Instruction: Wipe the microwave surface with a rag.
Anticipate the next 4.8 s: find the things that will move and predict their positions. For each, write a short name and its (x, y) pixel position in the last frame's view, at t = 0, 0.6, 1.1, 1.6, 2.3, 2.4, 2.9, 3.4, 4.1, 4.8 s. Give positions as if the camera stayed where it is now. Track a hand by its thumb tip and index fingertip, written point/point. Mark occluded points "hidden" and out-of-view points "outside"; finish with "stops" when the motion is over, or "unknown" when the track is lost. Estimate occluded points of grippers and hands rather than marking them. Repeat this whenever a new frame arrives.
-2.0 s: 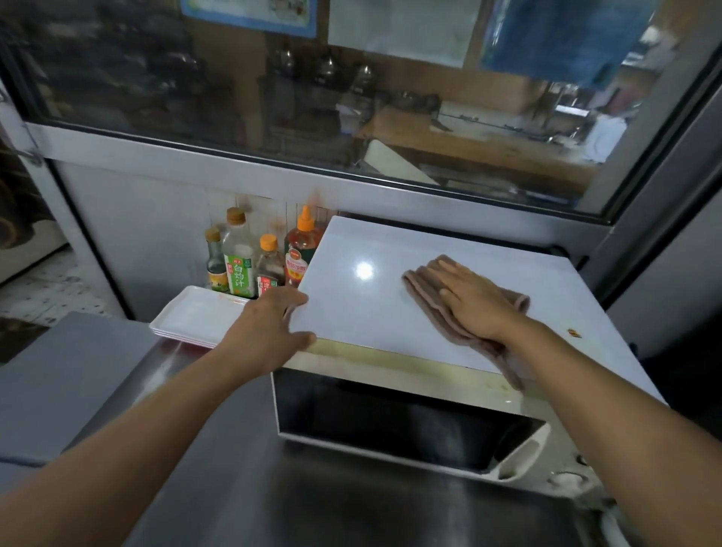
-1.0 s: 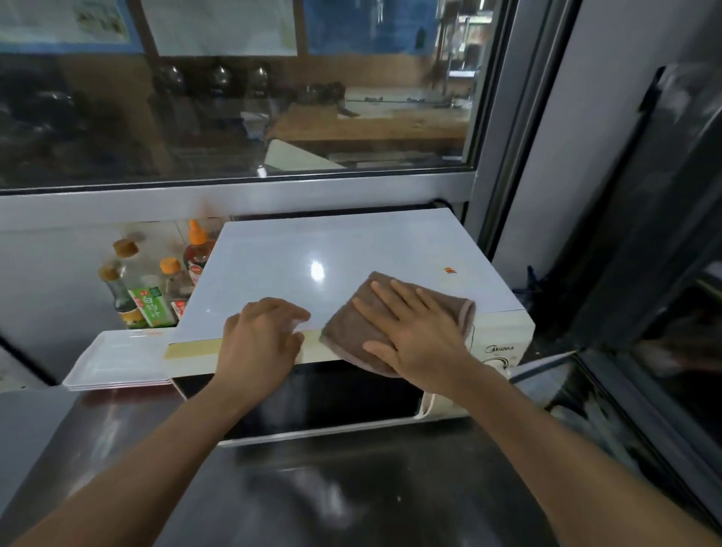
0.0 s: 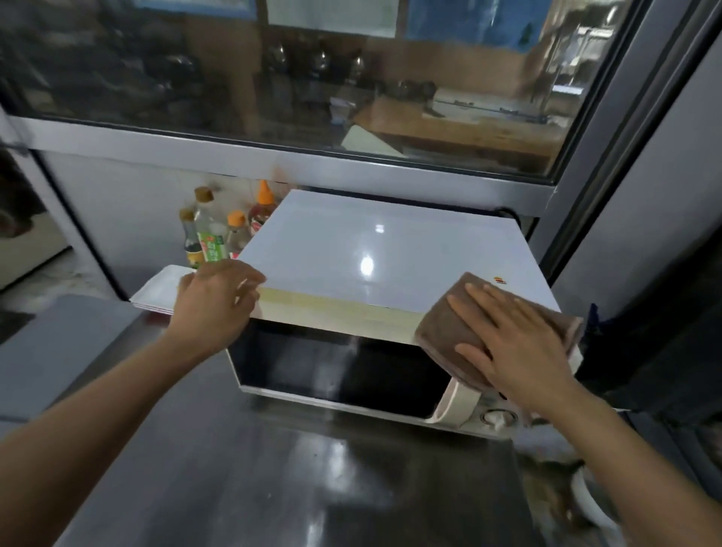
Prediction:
brown rag: (487, 336) (297, 297) (255, 291) (393, 314) (468, 334) (508, 344) (468, 329) (466, 335) (459, 277) (493, 287)
left hand: (251, 291)/(262, 279) (207, 294)/(233, 270) (182, 284)/(194, 255) (255, 285)/(277, 259) (309, 286)/(324, 268) (316, 288)/(330, 257) (393, 287)/(402, 269) (406, 289)/(413, 277) (431, 248)/(452, 260) (459, 250)/(459, 251)
right hand: (456, 339)/(457, 306) (271, 321)/(271, 279) (218, 306)/(230, 274) (363, 321)/(379, 290) (439, 338)/(447, 301) (478, 341)/(484, 303) (440, 342)/(436, 292) (516, 327)/(538, 326) (515, 200)/(514, 202) (536, 293)/(533, 281)

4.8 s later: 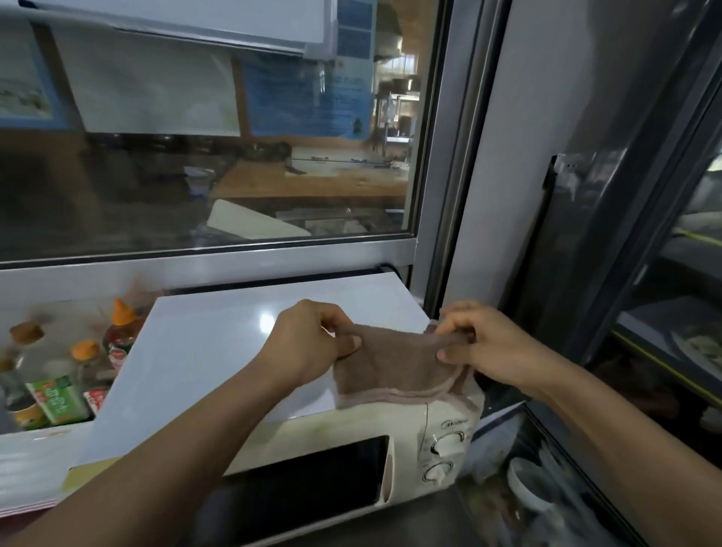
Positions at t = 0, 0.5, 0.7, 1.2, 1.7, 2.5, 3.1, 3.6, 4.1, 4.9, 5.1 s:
brown rag: (397, 364) (400, 323) (391, 321) (380, 280) (385, 294) (376, 286) (345, 291) (281, 297) (245, 298) (155, 313) (145, 319)
left hand: (357, 337)/(357, 339) (357, 311)/(351, 294) (335, 308)/(331, 288) (328, 302)/(323, 290) (329, 303)/(324, 290) (276, 308)/(276, 295) (258, 316)/(253, 300) (216, 319)/(217, 301) (171, 343)/(178, 320) (128, 369)/(135, 339) (115, 379)/(116, 354)
right hand: (433, 357)/(427, 349) (421, 284)/(435, 278) (381, 311)/(405, 301) (381, 271)/(390, 267) (387, 284)/(383, 274) (371, 284)/(362, 269) (345, 287)/(334, 273) (280, 300)/(272, 288) (258, 306)/(247, 304) (169, 312)/(157, 319) (163, 323)/(153, 325)

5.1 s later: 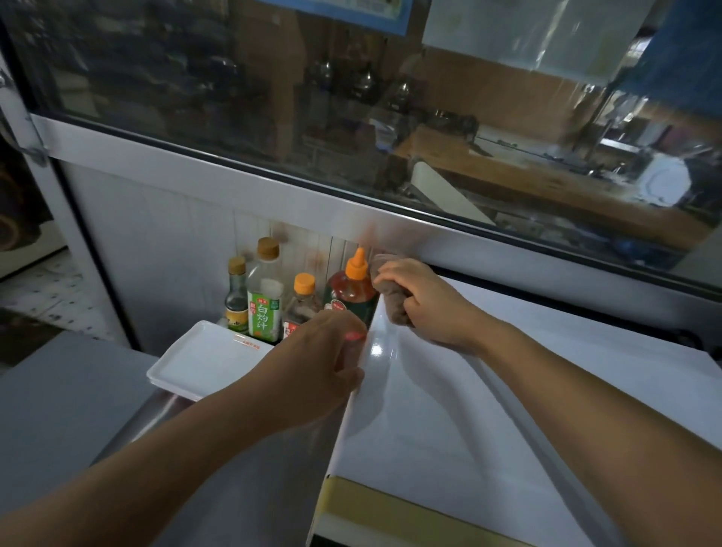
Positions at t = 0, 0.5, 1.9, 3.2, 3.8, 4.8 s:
brown rag: (394, 289) (422, 301) (687, 473) (593, 488) (435, 420) (330, 418)
left hand: (368, 359)/(373, 327) (347, 353)/(361, 318) (505, 412)/(503, 395) (422, 448)/(429, 405) (371, 455)/(367, 384) (271, 467)/(283, 396)
right hand: (408, 301)/(402, 301) (425, 314)/(412, 324) outside/(659, 446) (577, 521)/(549, 481) (439, 450)/(422, 387) (318, 465)/(320, 457)

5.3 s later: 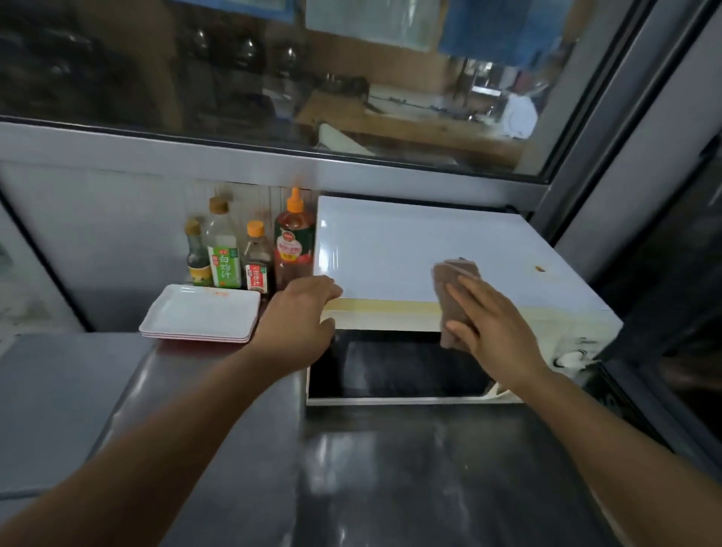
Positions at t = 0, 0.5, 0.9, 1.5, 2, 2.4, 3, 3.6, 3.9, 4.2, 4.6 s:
brown rag: (456, 299) (435, 299) (565, 304) (588, 364) (595, 350) (600, 353) (599, 350) (596, 369) (594, 360) (595, 363) (569, 386)
left hand: (327, 317)/(338, 286) (380, 316)/(390, 294) (502, 319)/(515, 300) (502, 317)/(514, 303) (503, 314)/(512, 302) (507, 311)/(515, 298) (508, 313)/(516, 300) (514, 313)/(517, 302) stops
right hand: (447, 324)/(452, 288) (426, 330)/(428, 288) (555, 327)/(558, 295) (592, 352)/(582, 343) (605, 338)/(593, 340) (592, 354)/(610, 345) (590, 341)/(613, 336) (586, 347)/(615, 356) (590, 340)/(611, 352) (585, 348)/(609, 352) (565, 375)/(579, 375)

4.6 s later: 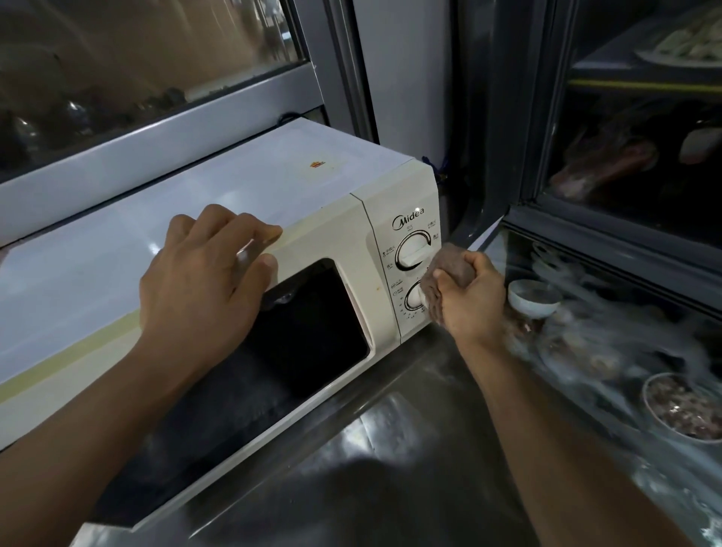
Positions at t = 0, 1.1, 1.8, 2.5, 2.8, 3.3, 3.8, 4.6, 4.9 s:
brown rag: (447, 280) (452, 305) (415, 342) (406, 354) (429, 335) (423, 336) (372, 294) (374, 305) (364, 274)
right hand: (437, 270)/(449, 259) (455, 292)/(461, 287) (417, 331)/(418, 323) (405, 343)/(402, 341) (441, 328)/(431, 326) (429, 334)/(428, 321) (366, 279)/(367, 267) (364, 297)/(382, 282) (345, 274)/(369, 253)

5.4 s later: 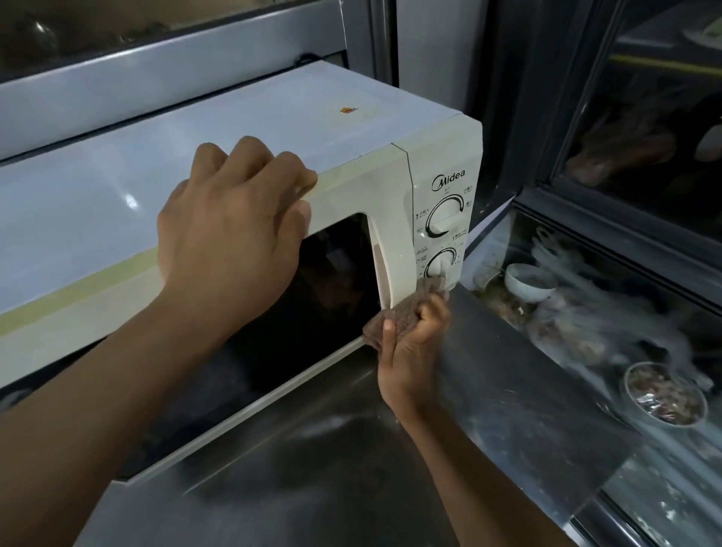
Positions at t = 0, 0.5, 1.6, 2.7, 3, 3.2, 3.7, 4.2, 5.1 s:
brown rag: (404, 318) (408, 323) (378, 343) (371, 345) (379, 341) (365, 349) (290, 399) (286, 401) (52, 522)
left hand: (293, 194)/(297, 172) (271, 196)/(292, 150) (105, 292)/(144, 238) (104, 293)/(141, 241) (105, 283)/(139, 231) (73, 279)/(93, 204) outside outside outside
right hand: (389, 315)/(410, 299) (412, 307)/(418, 305) (375, 332)/(375, 330) (370, 331)/(374, 328) (383, 325)/(385, 323) (366, 337)/(371, 334) (293, 383)/(287, 376) (285, 391)/(288, 381) (31, 515)/(71, 503)

